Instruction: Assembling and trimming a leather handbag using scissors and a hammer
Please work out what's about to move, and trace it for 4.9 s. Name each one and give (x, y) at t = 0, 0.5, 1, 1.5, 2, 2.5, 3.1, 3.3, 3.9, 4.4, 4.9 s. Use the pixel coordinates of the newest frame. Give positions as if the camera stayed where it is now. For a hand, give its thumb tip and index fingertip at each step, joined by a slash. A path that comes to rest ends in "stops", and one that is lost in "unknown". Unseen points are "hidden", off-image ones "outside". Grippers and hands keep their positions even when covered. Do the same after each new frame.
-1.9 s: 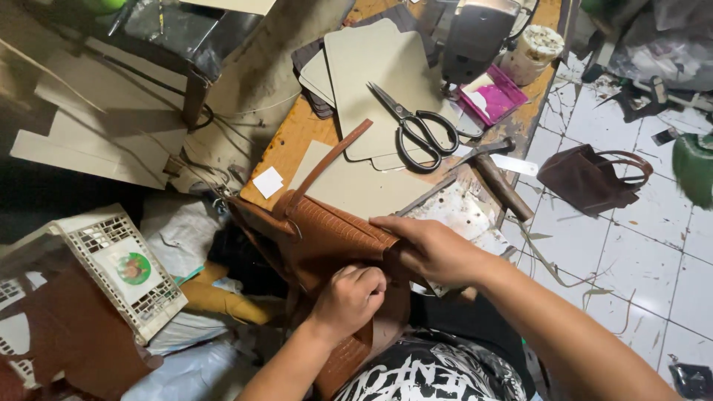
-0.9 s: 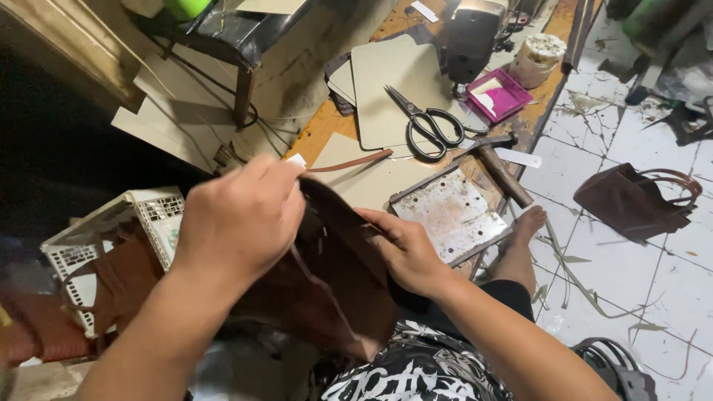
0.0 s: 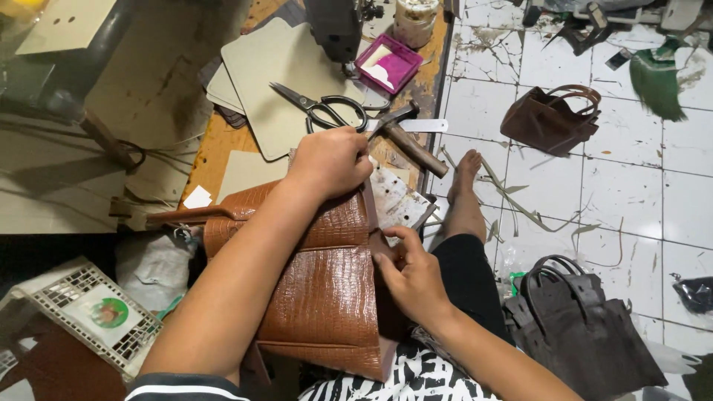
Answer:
tan crocodile-pattern leather handbag: (312, 273) (299, 321) (314, 306) (319, 297) (326, 265) (326, 274) (331, 270) (289, 286) (311, 213) (296, 209) (297, 198)
left hand: (362, 162)/(357, 159) (376, 249)/(377, 214) (294, 261)/(278, 233) (296, 241)/(291, 223) (324, 192)/(314, 194) (278, 196)/(257, 168) (287, 355)/(284, 327) (181, 347)/(141, 263) (279, 142)/(255, 114) (370, 263)/(363, 208) (363, 249)/(370, 230)
right hand: (379, 260)/(385, 232) (384, 249)/(396, 242) (379, 247)/(382, 235) (379, 263)/(380, 235) (377, 259)/(382, 248) (372, 249)/(364, 221) (367, 239)/(366, 218) (365, 246)/(358, 215) (370, 265)/(369, 223) stops

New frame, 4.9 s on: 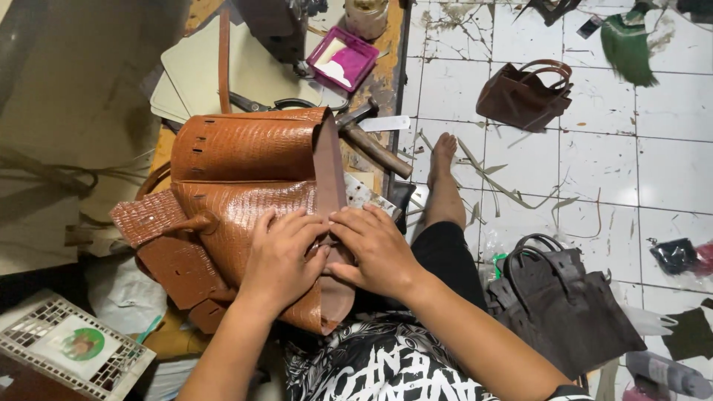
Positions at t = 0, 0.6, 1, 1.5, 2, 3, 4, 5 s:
left hand: (322, 250)/(327, 229) (320, 245)/(324, 240) (325, 253)/(327, 238) (327, 257)/(329, 241) (330, 260)/(331, 244) (333, 242)/(326, 245) (330, 240)/(323, 243) (334, 248)/(337, 246)
right hand: (332, 268)/(330, 225) (331, 259)/(331, 235) (337, 239)/(338, 235) (344, 227)/(345, 225) (342, 235)/(342, 230) (341, 235)/(341, 229) (354, 243)/(341, 237) (356, 247)/(350, 239)

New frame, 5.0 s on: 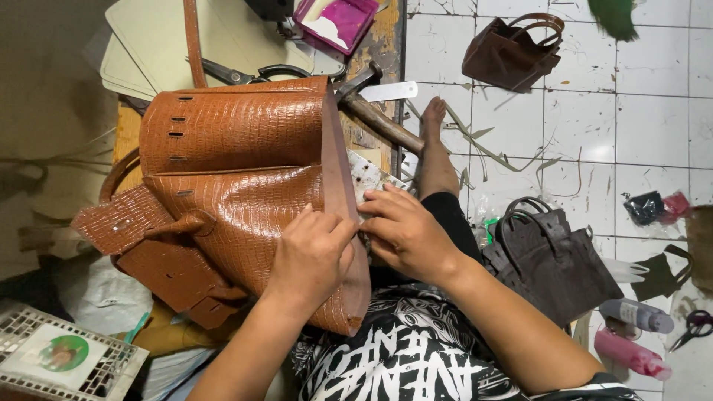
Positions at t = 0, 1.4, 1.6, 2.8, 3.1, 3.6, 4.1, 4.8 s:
left hand: (345, 237)/(348, 234) (345, 261)/(354, 257) (336, 265)/(345, 261) (326, 248)/(324, 246) (340, 243)/(336, 233) (331, 237)/(336, 236) (329, 247)/(337, 242) (342, 238)/(337, 236)
right hand: (368, 234)/(362, 227) (382, 316)/(352, 260) (375, 328)/(345, 264) (390, 240)/(382, 222) (354, 243)/(353, 234) (352, 244)/(349, 237) (352, 229)/(355, 224) (355, 230)/(363, 224)

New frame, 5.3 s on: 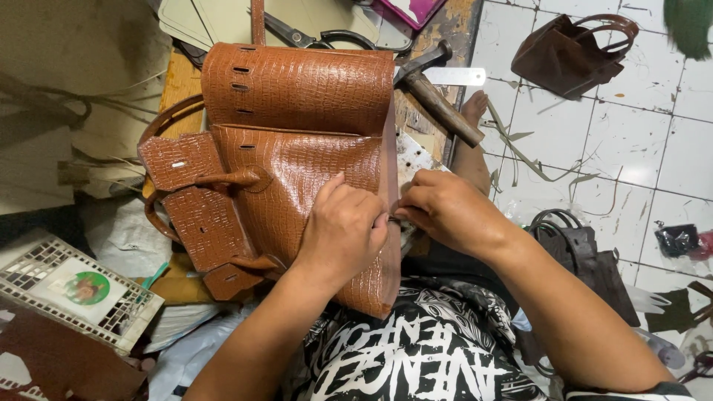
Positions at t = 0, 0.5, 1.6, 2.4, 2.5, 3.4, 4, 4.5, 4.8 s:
wooden-handled hammer: (439, 105) (439, 105) (436, 93) (500, 151) (492, 178) (450, 236) (450, 238) (436, 238) (435, 237)
right hand: (403, 216)/(408, 211) (398, 225)/(411, 221) (432, 114)/(453, 79) (473, 159)/(496, 143) (467, 186)/(485, 173) (435, 244)/(438, 215) (440, 248)/(451, 215) (432, 248)/(435, 214) (434, 247)/(437, 212)

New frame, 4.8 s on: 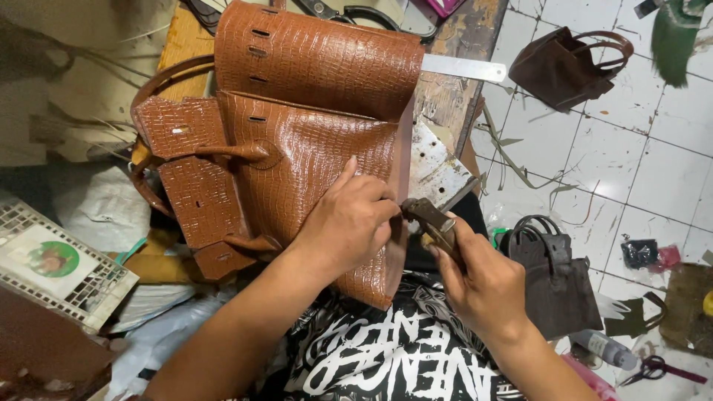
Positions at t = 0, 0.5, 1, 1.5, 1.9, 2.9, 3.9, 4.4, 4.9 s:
wooden-handled hammer: (443, 237) (443, 238) (432, 242) (429, 239) (428, 242) (433, 230) (435, 230) (487, 112) (475, 96)
left hand: (385, 218)/(392, 216) (382, 219)/(389, 212) (380, 218)/(389, 208) (381, 224)/(388, 210) (381, 223)/(387, 211) (385, 201)/(384, 201) (373, 208)/(378, 212) (387, 202)/(381, 204) (386, 205)/(381, 206)
right hand: (442, 248)/(451, 212) (437, 247)/(452, 210) (433, 250)/(442, 212) (435, 247)/(443, 210) (436, 249)/(443, 210) (442, 245)/(449, 206) (424, 238)/(438, 209) (474, 131)/(488, 91) (458, 122)/(467, 77)

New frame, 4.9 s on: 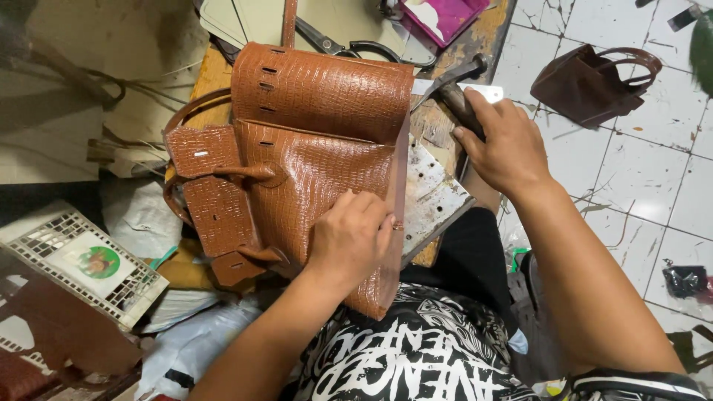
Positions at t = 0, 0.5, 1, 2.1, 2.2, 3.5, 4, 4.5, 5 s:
wooden-handled hammer: (463, 114) (481, 117) stops
black-handled scissors: (345, 49) (345, 49) (347, 52) (520, 141) (521, 183) (458, 258) (458, 258) (492, 228) (483, 231)
left hand: (389, 217)/(383, 218) (390, 221)/(392, 218) (392, 223)/(394, 217) (382, 230)/(387, 222) (380, 232)/(387, 222) (375, 228)/(392, 218) (378, 230)/(387, 198) (382, 232)/(389, 203) (390, 226)/(396, 217)
right hand: (459, 136)/(467, 92) (400, 40)/(387, 31) (379, 79)/(385, 64) (537, 161)/(559, 151) (536, 195)/(546, 195) (473, 281)/(483, 260) (473, 279)/(488, 269) (495, 245)/(520, 242) (502, 260)/(515, 240)

